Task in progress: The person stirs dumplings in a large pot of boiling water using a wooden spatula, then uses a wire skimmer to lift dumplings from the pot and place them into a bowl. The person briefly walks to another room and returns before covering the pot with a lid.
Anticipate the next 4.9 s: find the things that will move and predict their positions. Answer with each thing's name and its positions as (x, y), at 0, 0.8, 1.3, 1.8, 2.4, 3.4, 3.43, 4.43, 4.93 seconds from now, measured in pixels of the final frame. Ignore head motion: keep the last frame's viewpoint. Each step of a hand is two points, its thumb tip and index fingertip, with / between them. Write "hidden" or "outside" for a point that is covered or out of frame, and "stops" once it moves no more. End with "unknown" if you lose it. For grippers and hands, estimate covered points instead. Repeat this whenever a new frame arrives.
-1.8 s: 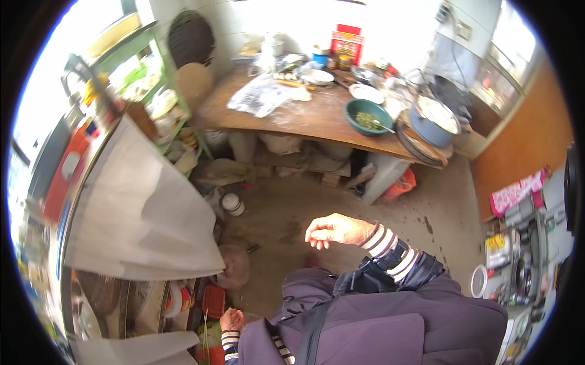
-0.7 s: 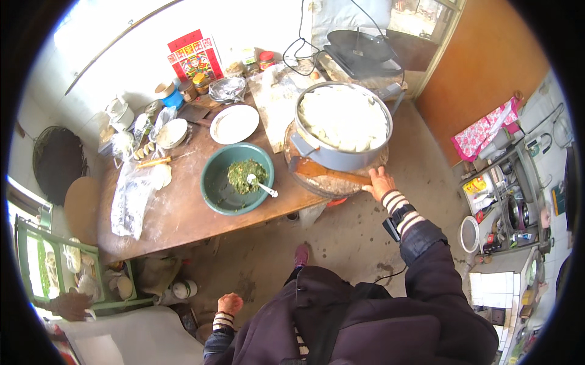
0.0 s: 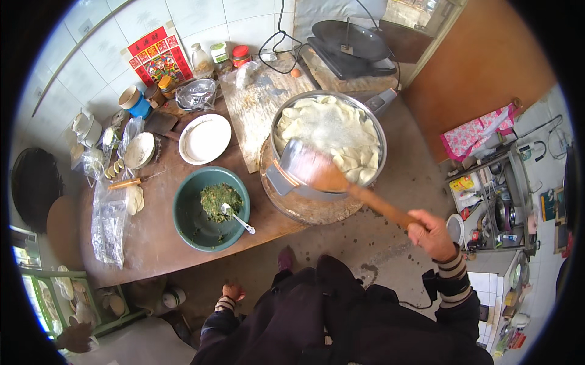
wooden spatula: (352, 189) (342, 182) (372, 155) (400, 177) (376, 153) (388, 114) (389, 115) (394, 135) (343, 99)
left hand: (239, 284)/(243, 289) (246, 295)/(246, 294) (242, 286)/(243, 287) (243, 276)/(246, 278) (250, 294)/(249, 294) (249, 300)/(247, 300) (249, 300)/(247, 301) (245, 295)/(244, 293) (246, 300)/(245, 301)
right hand: (405, 230)/(401, 220) (387, 207)/(389, 195) (416, 193)/(418, 181) (455, 178)/(452, 172) (421, 150)/(420, 143) (423, 124)/(422, 118) (423, 126)/(422, 120) (444, 137)/(440, 145) (388, 104)/(381, 94)

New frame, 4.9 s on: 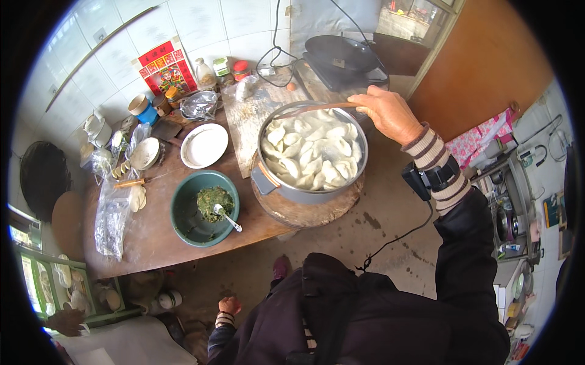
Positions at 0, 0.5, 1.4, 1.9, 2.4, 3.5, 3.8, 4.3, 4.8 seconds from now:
wooden spatula: (322, 107) (299, 115) (348, 106) (339, 94) (310, 111) (349, 133) (338, 175) (317, 193) (312, 195)
left hand: (237, 303)/(237, 304) (236, 305)/(235, 306) (235, 301)/(235, 301) (233, 298)/(234, 299) (235, 303)/(236, 304) (236, 297)/(237, 297) (238, 293)/(238, 294) (234, 275)/(235, 277) (228, 272)/(228, 275)
right hand: (362, 108)/(354, 99) (331, 105)/(320, 103) (395, 91)/(387, 85) (379, 92)/(373, 86) (352, 98)/(337, 93) (402, 166)/(402, 160) (382, 214)/(383, 211) (356, 235)/(360, 231) (344, 228)/(351, 223)

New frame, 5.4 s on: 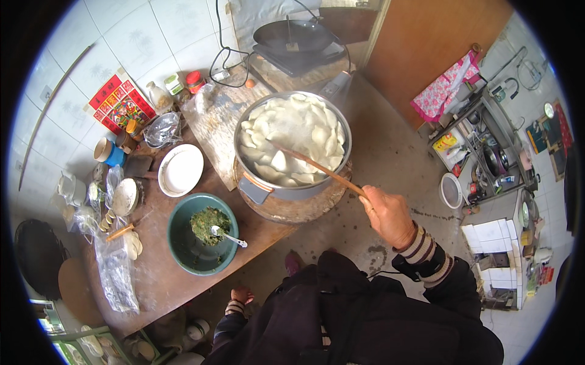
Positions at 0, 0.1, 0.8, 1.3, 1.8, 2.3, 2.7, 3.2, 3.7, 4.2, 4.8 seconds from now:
wooden spatula: (319, 167) (324, 161) (361, 168) (351, 152) (365, 119) (334, 92) (338, 94) (367, 127) (362, 138) (380, 128) (327, 123)
right hand: (362, 200)/(367, 192) (371, 196)/(375, 188) (425, 169)/(424, 165) (401, 144)/(400, 138) (419, 139)/(419, 134) (377, 99)/(377, 93) (381, 97)/(384, 94) (396, 127)/(400, 129) (407, 129)/(409, 144) (442, 146)/(440, 156) (388, 147)/(383, 152)

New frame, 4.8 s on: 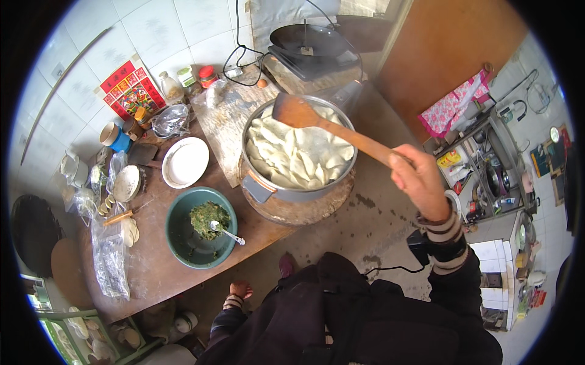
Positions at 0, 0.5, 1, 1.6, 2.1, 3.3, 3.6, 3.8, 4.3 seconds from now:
wooden spatula: (336, 130) (288, 154) (297, 149) (314, 111) (288, 102) (335, 124) (304, 144) (296, 158) (311, 151)
left hand: (244, 279)/(245, 285) (243, 285)/(244, 288) (240, 286)/(242, 288) (239, 285)/(241, 289) (243, 295)/(246, 299) (245, 288)/(248, 292) (245, 289)/(249, 290) (248, 292)/(250, 294) (251, 294)/(251, 296)
right hand: (393, 159)/(388, 163) (323, 173)/(329, 173) (323, 166)/(319, 154) (369, 123)/(358, 111) (334, 99)/(318, 92) (392, 138)/(376, 124) (360, 158)/(343, 145) (351, 167)/(325, 155) (351, 168)/(336, 155)

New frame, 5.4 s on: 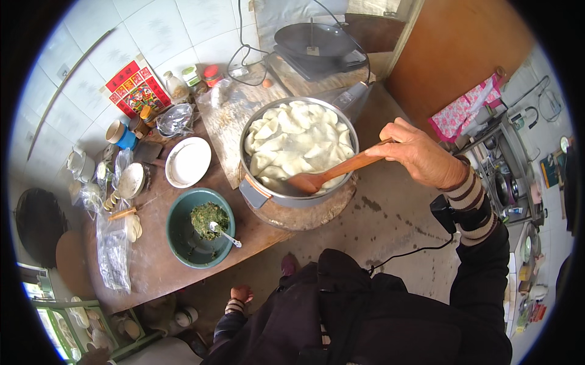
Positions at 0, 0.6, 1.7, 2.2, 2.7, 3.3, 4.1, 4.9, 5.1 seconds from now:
wooden spatula: (339, 170) (354, 132) (356, 144) (335, 113) (280, 111) (302, 123) (306, 98) (362, 121) (344, 148)
right hand: (393, 157)/(370, 151) (412, 135)/(389, 124) (398, 147)/(378, 133) (392, 118)/(379, 104) (319, 105)/(316, 97) (340, 101)/(339, 102) (340, 83)/(341, 84) (415, 118)/(415, 123) (412, 153)/(407, 148)

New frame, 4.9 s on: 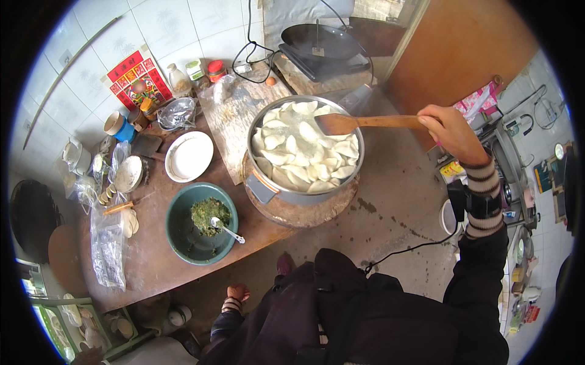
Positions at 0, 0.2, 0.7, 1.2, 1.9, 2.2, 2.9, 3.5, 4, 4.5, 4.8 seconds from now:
wooden spatula: (371, 121) (355, 145) (332, 174) (320, 167) (364, 151) (354, 165) (360, 140) (393, 112) (371, 130) (358, 129) (375, 117)
right hand: (422, 120)/(421, 125) (419, 153)/(414, 148) (389, 178)/(384, 174) (367, 186)/(367, 174) (426, 149)/(419, 147) (408, 148)/(402, 148) (400, 122)/(395, 115) (430, 113)/(418, 100) (403, 129)/(385, 120) (402, 125)/(389, 114) (444, 136)/(439, 119)

